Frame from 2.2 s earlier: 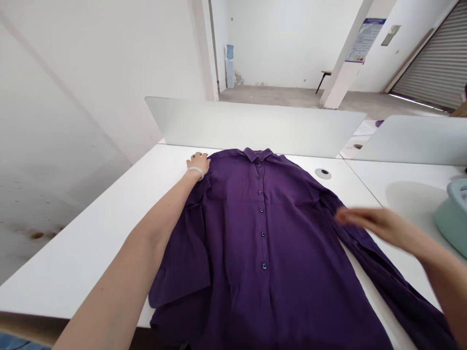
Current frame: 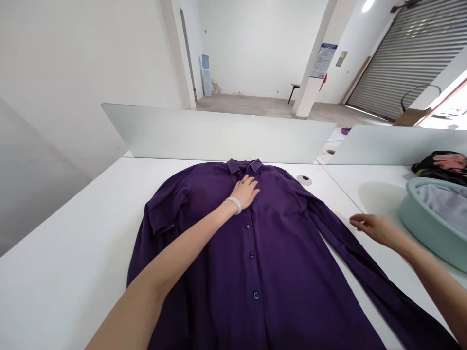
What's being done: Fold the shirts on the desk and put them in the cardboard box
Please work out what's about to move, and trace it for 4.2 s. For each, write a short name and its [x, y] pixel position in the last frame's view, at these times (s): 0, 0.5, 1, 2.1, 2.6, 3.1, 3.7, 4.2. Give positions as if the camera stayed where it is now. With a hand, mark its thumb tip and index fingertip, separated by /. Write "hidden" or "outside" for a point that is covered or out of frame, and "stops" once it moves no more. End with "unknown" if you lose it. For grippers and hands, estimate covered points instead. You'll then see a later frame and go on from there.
purple button-up shirt: [252, 253] [249, 251] hidden hidden hidden [251, 253] [248, 248] [240, 252]
left hand: [258, 189]/[257, 182] [306, 211]/[301, 199] [306, 213]/[302, 203] [305, 213]/[302, 203] [305, 213]/[302, 203] [308, 214]/[305, 203] [230, 208]/[229, 202] [234, 205]/[235, 214]
right hand: [350, 221]/[348, 225] [405, 268]/[391, 261] unknown

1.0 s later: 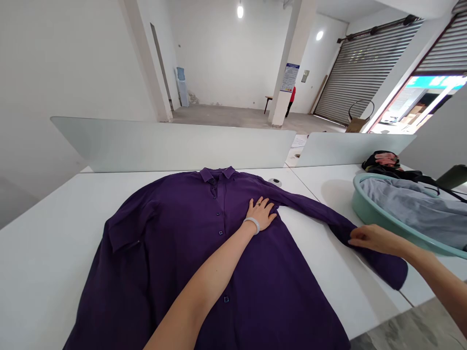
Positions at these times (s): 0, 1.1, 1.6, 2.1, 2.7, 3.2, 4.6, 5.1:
purple button-up shirt: hidden hidden hidden [223, 259] [226, 256] [218, 261] [218, 255] [209, 254]
left hand: [276, 214]/[274, 205] [276, 214]/[274, 205] [276, 214]/[274, 205] [278, 214]/[276, 205] [202, 217]/[200, 211] [205, 214]/[206, 223] [259, 171]/[257, 171] [256, 169]/[253, 176]

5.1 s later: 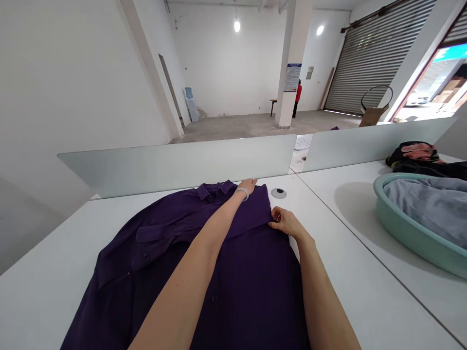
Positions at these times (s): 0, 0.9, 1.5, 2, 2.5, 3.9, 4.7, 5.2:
purple button-up shirt: [212, 277] [217, 295] [222, 295] [220, 296] [222, 294] [223, 295] [215, 289] [216, 287]
left hand: [256, 179]/[255, 187] [185, 205]/[186, 210] [167, 209]/[166, 209] [164, 222]/[164, 214] [139, 243]/[158, 234] [147, 235]/[145, 237] [152, 235]/[150, 229] [152, 239]/[149, 226]
right hand: [270, 224]/[272, 219] [266, 219]/[269, 225] [267, 219]/[270, 224] [267, 219]/[270, 225] [267, 219]/[270, 224] [268, 219]/[271, 224] [175, 221]/[174, 220] [165, 226]/[159, 228]

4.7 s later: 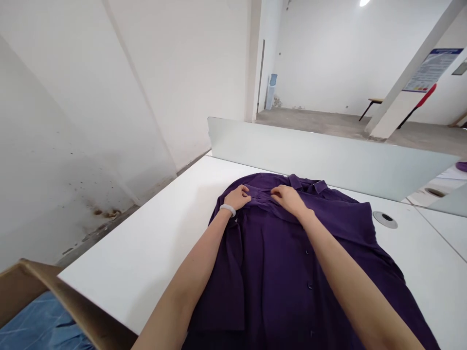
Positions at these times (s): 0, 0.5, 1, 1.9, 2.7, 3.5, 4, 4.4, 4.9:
left hand: [249, 198]/[248, 193] [248, 201]/[246, 190] [247, 201]/[243, 188] [249, 185]/[250, 181] [300, 202]/[298, 196] [299, 204]/[291, 192] [289, 201]/[287, 192] [210, 216]/[204, 219] [202, 223]/[201, 226]
right hand: [273, 195]/[270, 194] [258, 195]/[251, 194] [254, 192]/[254, 193] [357, 226]/[352, 223] [339, 208]/[352, 203] [333, 206]/[339, 199] [332, 228]/[335, 216] [279, 230]/[278, 235] [259, 242]/[263, 249]

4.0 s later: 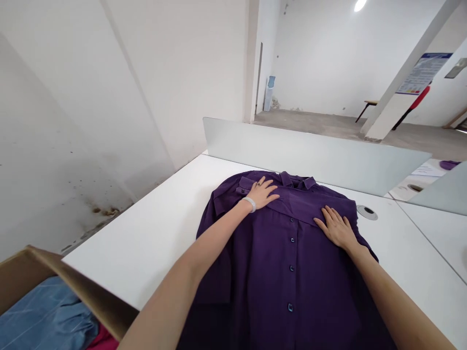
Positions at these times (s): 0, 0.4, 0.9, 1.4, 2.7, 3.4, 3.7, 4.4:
purple button-up shirt: [291, 261] [291, 263] [289, 263] [279, 269] [293, 261] stops
left hand: [278, 196]/[276, 188] [203, 209]/[198, 213] [196, 215]/[194, 218] [173, 174]/[180, 170] [247, 201]/[244, 185] [241, 197]/[245, 196] [243, 195]/[246, 195] [243, 197]/[251, 193]
right hand: [317, 221]/[321, 211] [266, 221]/[266, 226] [247, 232]/[251, 239] [232, 214]/[234, 204] [354, 172]/[362, 181] [326, 215]/[338, 214] [339, 203]/[344, 196] [342, 211]/[345, 209]

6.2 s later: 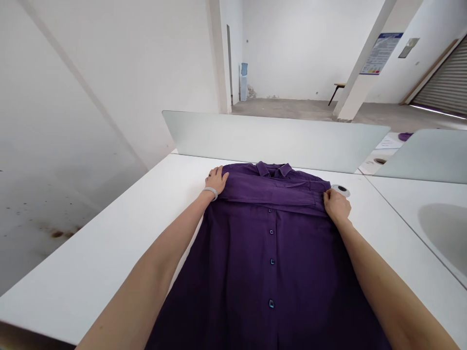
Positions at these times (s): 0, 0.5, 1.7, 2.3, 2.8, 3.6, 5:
purple button-up shirt: [272, 256] [273, 256] [274, 265] [274, 262] [274, 262] [274, 262] [276, 271]
left hand: [226, 174]/[222, 168] [201, 214]/[197, 221] [191, 267]/[184, 275] [180, 267]/[181, 257] [230, 203]/[226, 191] [185, 321]/[196, 286] outside
right hand: [325, 194]/[325, 196] [341, 213]/[344, 220] unknown

